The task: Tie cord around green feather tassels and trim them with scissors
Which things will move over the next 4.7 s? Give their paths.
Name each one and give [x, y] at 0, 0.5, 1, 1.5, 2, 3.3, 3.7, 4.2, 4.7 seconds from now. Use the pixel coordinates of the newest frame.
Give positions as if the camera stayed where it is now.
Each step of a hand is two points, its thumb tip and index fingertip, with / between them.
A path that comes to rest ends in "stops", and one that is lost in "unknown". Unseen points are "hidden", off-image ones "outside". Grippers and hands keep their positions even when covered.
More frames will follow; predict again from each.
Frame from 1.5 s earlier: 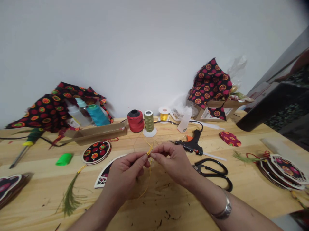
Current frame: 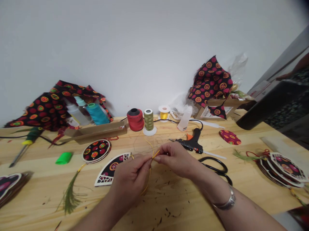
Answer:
green tassel with knotted yellow cord: [153, 158] [150, 155] [147, 152] [149, 153] [150, 155] [148, 154] [149, 153] [150, 155] [151, 156]
left hand: [150, 161]/[157, 160] [149, 158]/[152, 164] [147, 155]/[150, 157] [148, 158]/[153, 156] [148, 158]/[153, 161] [147, 156]/[152, 156] [148, 158]/[154, 155] [149, 159]/[153, 161] [148, 159]/[152, 164]
right hand: [156, 160]/[154, 164] [156, 154]/[152, 156] [149, 156]/[149, 161] [150, 156]/[151, 161] [154, 160]/[155, 163] [149, 157]/[148, 161] [150, 156]/[150, 160] [155, 160]/[154, 163] [155, 160]/[156, 162]

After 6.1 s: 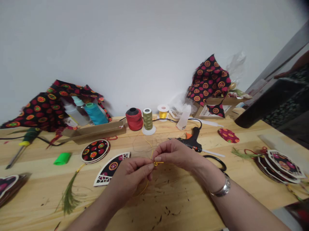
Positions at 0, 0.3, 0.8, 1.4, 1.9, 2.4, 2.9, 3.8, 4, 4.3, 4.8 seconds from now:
green tassel with knotted yellow cord: [155, 164] [156, 165] [156, 164] [152, 158] [150, 154] [151, 156] [151, 155] [149, 153] [151, 156] stops
left hand: [155, 164]/[154, 177] [155, 165]/[155, 176] [155, 165]/[156, 173] [152, 161]/[154, 164] [149, 157]/[151, 158] [150, 158]/[153, 163] [150, 158]/[151, 166] [148, 157]/[149, 167] [149, 158]/[149, 170] [150, 158]/[151, 169] [148, 153]/[152, 158]
right hand: [154, 161]/[153, 162] [155, 162]/[154, 165] [154, 160]/[155, 163] [158, 146]/[158, 150] [152, 154]/[152, 150] [154, 153]/[154, 155] [156, 148]/[158, 152] [151, 155]/[149, 152] [152, 152]/[153, 154] [154, 150]/[157, 155] [153, 150]/[157, 156]

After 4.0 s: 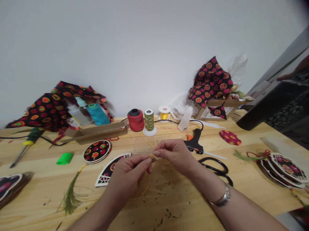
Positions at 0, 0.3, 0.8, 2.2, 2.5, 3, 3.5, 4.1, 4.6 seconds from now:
green tassel with knotted yellow cord: [153, 157] [154, 156] [152, 157] [153, 156] [153, 156] [153, 157] [154, 157] [151, 155] [145, 151]
black scissors: [211, 167] [211, 167] [211, 167] [211, 167] [211, 167] [211, 167] [211, 167] [211, 167] [202, 178]
left hand: [150, 160]/[150, 171] [152, 159]/[152, 171] [150, 154]/[153, 160] [154, 158]/[157, 167] [151, 156]/[154, 165] [153, 159]/[155, 164] [154, 160]/[154, 166] [149, 160]/[151, 169] [145, 153]/[146, 163]
right hand: [153, 153]/[154, 155] [156, 151]/[158, 157] [154, 151]/[158, 157] [156, 150]/[160, 156] [156, 150]/[159, 156] [156, 151]/[159, 157] [156, 150]/[160, 156] [158, 146]/[157, 152] [214, 175]/[196, 163]

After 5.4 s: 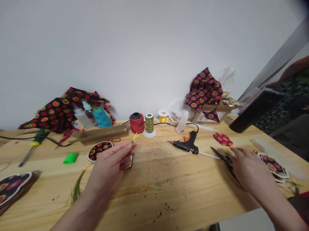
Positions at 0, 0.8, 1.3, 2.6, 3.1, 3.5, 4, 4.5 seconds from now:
green tassel with knotted yellow cord: [133, 142] [126, 140] [129, 141] [106, 158] [145, 149] [141, 150] [139, 148] [143, 150]
left hand: [135, 144]/[136, 147] [128, 143]/[130, 143] [131, 145]/[134, 147] [105, 163]/[106, 163] [145, 152]/[149, 155] [141, 152]/[146, 157] [139, 150]/[143, 154] [144, 152]/[147, 156]
right hand: [229, 155]/[226, 150] [146, 151]/[147, 153] [167, 125]/[169, 130] [164, 143]/[164, 147] [151, 141]/[142, 145] [152, 149]/[154, 152] [165, 136]/[167, 143] [148, 154]/[148, 149]

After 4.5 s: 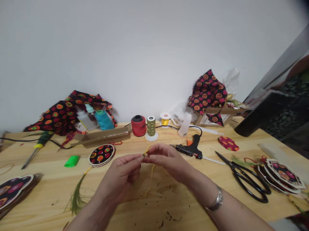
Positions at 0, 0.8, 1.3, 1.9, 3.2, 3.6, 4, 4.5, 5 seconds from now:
green tassel with knotted yellow cord: [144, 155] [146, 155] [146, 154] [143, 153] [150, 163] [152, 161] [153, 162] [155, 165] [156, 166]
left hand: [145, 157]/[148, 160] [147, 157]/[149, 162] [148, 157]/[149, 162] [144, 155]/[146, 158] [154, 164]/[156, 165] [155, 164]/[157, 167] [155, 165]/[156, 170] [157, 168]/[158, 173] [157, 169]/[158, 177]
right hand: [149, 159]/[150, 153] [155, 158]/[152, 160] [154, 158]/[152, 160] [158, 179]/[158, 182] [156, 162]/[151, 164] [157, 156]/[153, 156] [157, 157]/[153, 157] [160, 161]/[157, 165] [158, 157]/[157, 161]

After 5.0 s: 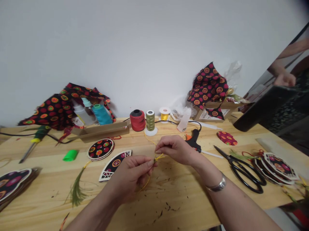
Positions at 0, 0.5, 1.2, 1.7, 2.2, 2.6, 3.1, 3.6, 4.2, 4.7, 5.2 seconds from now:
green tassel with knotted yellow cord: [155, 159] [150, 152] [148, 152] [157, 160] [149, 151] [147, 150] [147, 151] [144, 148] [144, 148] [147, 150] [155, 159]
left hand: [156, 162]/[157, 170] [151, 155]/[151, 159] [148, 153]/[148, 160] [156, 162]/[155, 172] [148, 152]/[149, 158] [147, 149]/[148, 156] [147, 150]/[148, 155] [143, 148]/[144, 153] [143, 149]/[145, 151] [147, 151]/[148, 156] [154, 159]/[156, 164]
right hand: [157, 151]/[156, 154] [154, 153]/[154, 156] [153, 156]/[150, 160] [156, 152]/[155, 157] [154, 152]/[155, 157] [154, 157]/[150, 162] [151, 161]/[156, 169] unknown

